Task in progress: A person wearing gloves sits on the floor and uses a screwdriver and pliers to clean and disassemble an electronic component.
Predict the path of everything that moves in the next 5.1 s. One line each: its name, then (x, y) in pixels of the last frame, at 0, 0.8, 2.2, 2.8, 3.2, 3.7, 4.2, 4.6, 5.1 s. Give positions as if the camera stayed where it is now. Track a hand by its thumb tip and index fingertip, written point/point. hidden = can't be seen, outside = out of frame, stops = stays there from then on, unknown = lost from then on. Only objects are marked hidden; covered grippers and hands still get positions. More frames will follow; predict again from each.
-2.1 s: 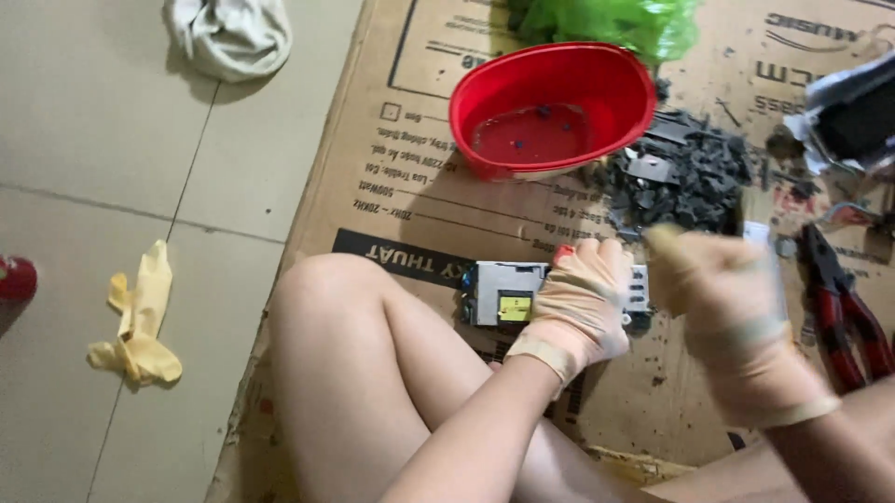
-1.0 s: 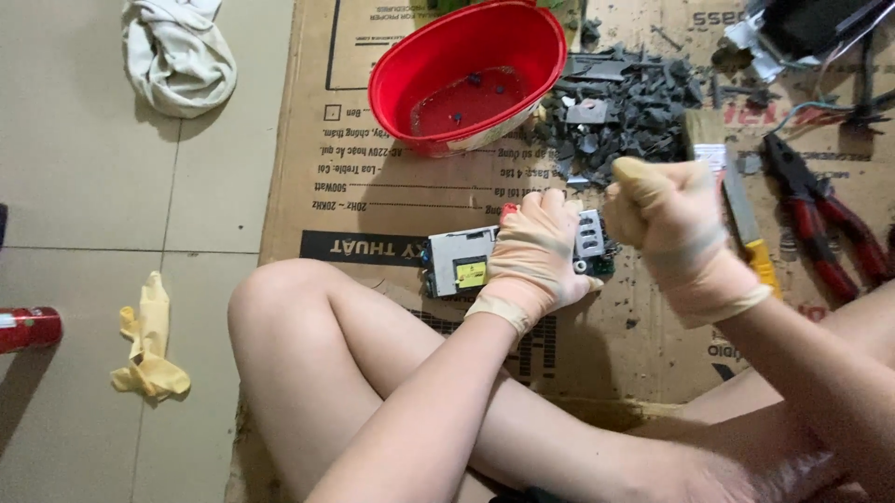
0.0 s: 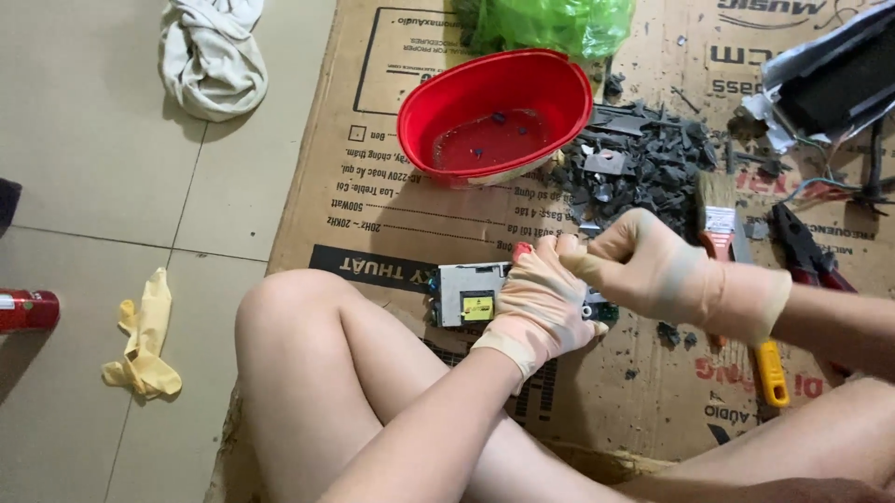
circuit board module with metal shield and yellow label: (523, 295) (551, 282) (521, 290) (517, 295) (514, 295) (515, 293) stops
flathead screwdriver: hidden hidden (711, 370) (619, 371) (609, 351) (609, 355) (607, 366) (613, 363) (645, 371)
left hand: (577, 314)/(552, 270) (563, 288)/(548, 290) (599, 331)/(580, 264) (589, 327)/(571, 258) (588, 334)/(578, 262) (589, 330)/(578, 259) (593, 333)/(575, 259) (594, 330)/(575, 257) (592, 323)/(578, 251)
right hand: (561, 263)/(634, 293) (551, 239)/(566, 265) (714, 393)/(706, 408) (614, 382)/(626, 394) (614, 352)/(605, 359) (606, 364)/(603, 372) (609, 368)/(603, 378) (610, 364)/(613, 379) (636, 354)/(639, 388)

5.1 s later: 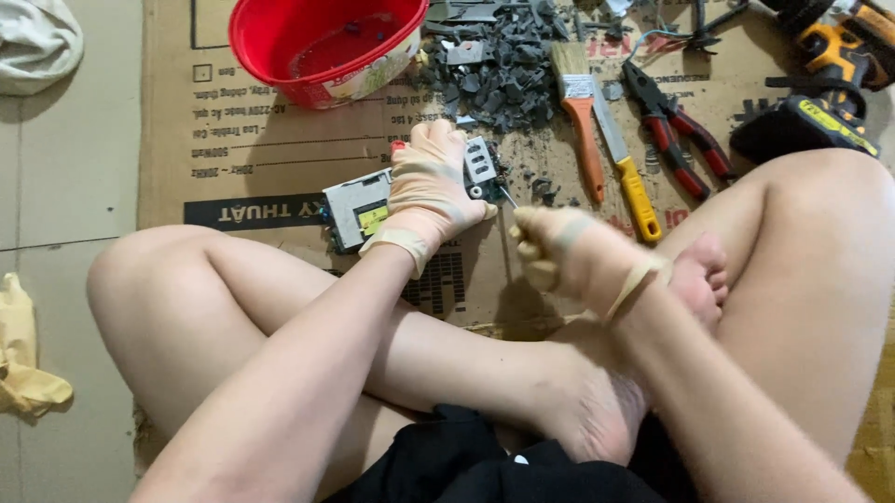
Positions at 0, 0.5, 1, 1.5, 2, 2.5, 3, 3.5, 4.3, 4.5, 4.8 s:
circuit board module with metal shield and yellow label: (417, 196) (416, 192) (418, 193) (416, 194) (418, 192) (416, 194) (428, 182) (424, 183) (458, 187) (470, 219) (487, 220)
flathead screwdriver: (526, 221) (522, 215) (523, 233) (523, 232) (519, 225) (520, 228) (539, 209) (545, 194) (566, 214) hidden hidden
left hand: (487, 209)/(459, 147) (490, 205)/(461, 148) (495, 208)/(464, 148) (496, 211)/(465, 148) (492, 205)/(465, 147) (486, 203)/(462, 147) (493, 200)/(453, 128) (484, 200)/(446, 148) (505, 218)/(473, 177) (539, 216)/(511, 203) (535, 233)/(504, 212)
right hand: (517, 211)/(522, 235) (508, 210)/(523, 236) (513, 232)/(529, 246) (515, 232)/(529, 251) (523, 220)/(520, 238) (513, 230)/(532, 248) (537, 223)/(546, 189) (549, 180)/(549, 174) (547, 205)/(539, 210) (578, 163)/(568, 191) (600, 138)/(580, 173)

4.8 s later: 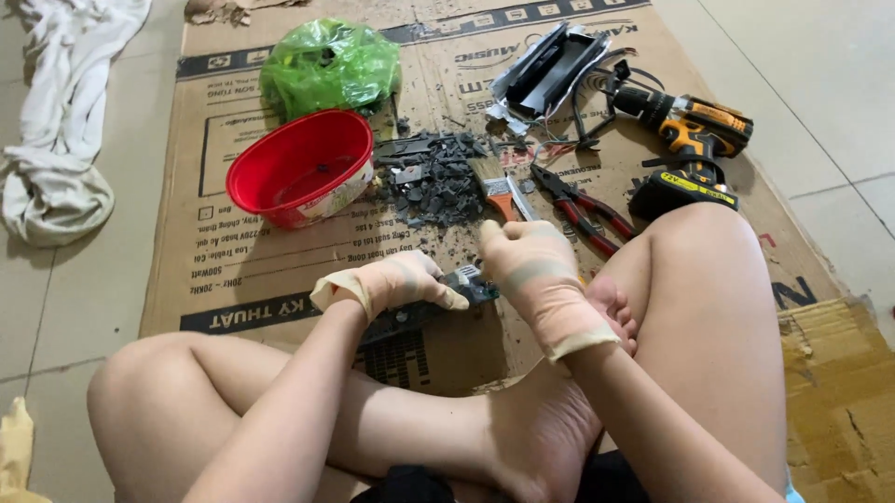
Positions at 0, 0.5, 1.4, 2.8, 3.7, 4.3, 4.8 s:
circuit board module with metal shield and yellow label: (422, 306) (421, 296) (402, 276) (406, 279) (408, 274) (408, 276) (417, 269)
flathead screwdriver: hidden hidden hidden (503, 223) (494, 216) (493, 165) (493, 227)
left hand: (462, 312)/(440, 299) (459, 299)/(447, 268) (440, 286)/(424, 257) (442, 284)/(426, 262) (435, 277)/(424, 267) (434, 280)/(423, 265) (440, 277)/(436, 263)
right hand: (487, 227)/(484, 256) (483, 229)/(484, 253) (445, 236)/(453, 269) (520, 90)/(530, 180) (513, 148)/(490, 102) (529, 88)/(523, 135) (497, 169)/(485, 216)

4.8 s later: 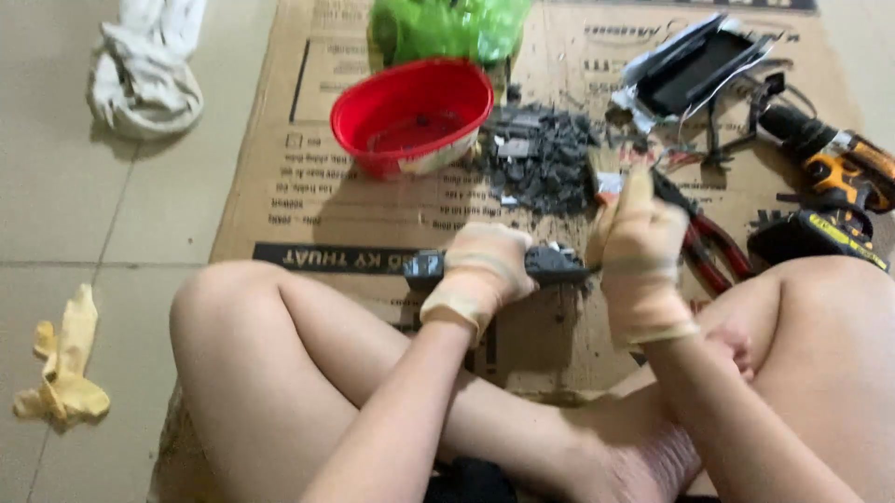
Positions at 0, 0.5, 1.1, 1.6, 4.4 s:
right hand: (630, 192)/(607, 238) (693, 130)/(642, 204) (667, 158)/(639, 216) (656, 169)/(619, 177) (658, 181)/(652, 174)

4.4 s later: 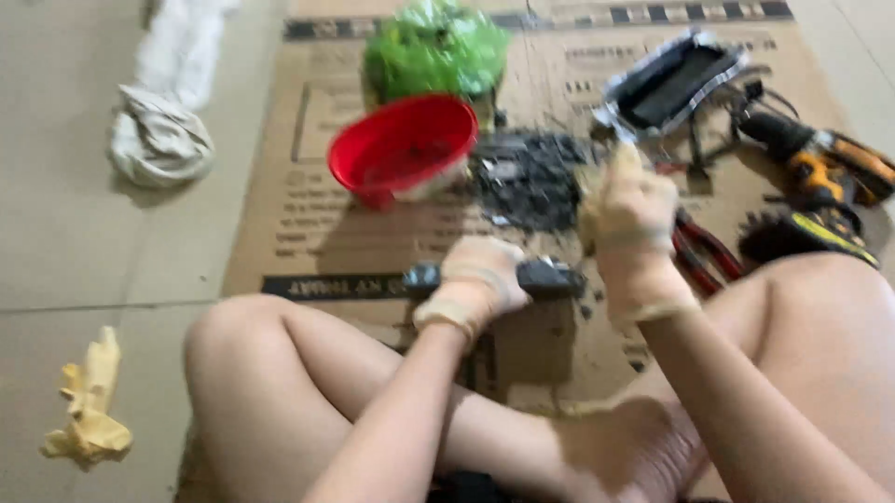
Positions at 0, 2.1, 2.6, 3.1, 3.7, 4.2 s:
circuit board module with metal shield and yellow label: (495, 279) (485, 281) (484, 282) (477, 283) (475, 287) (475, 310)
flathead screwdriver: hidden (598, 251) (602, 248) (599, 259) (596, 269) (650, 290)
left hand: (510, 291)/(500, 277) (506, 295)/(501, 277) (503, 291)/(502, 278) (498, 290)/(499, 282) (494, 293)/(493, 282) (508, 338)/(508, 285)
right hand: (639, 174)/(633, 167) (663, 153)/(648, 183) (653, 142)/(622, 197) (704, 102)/(674, 184) (629, 186)/(615, 236) (683, 246)/(691, 250)

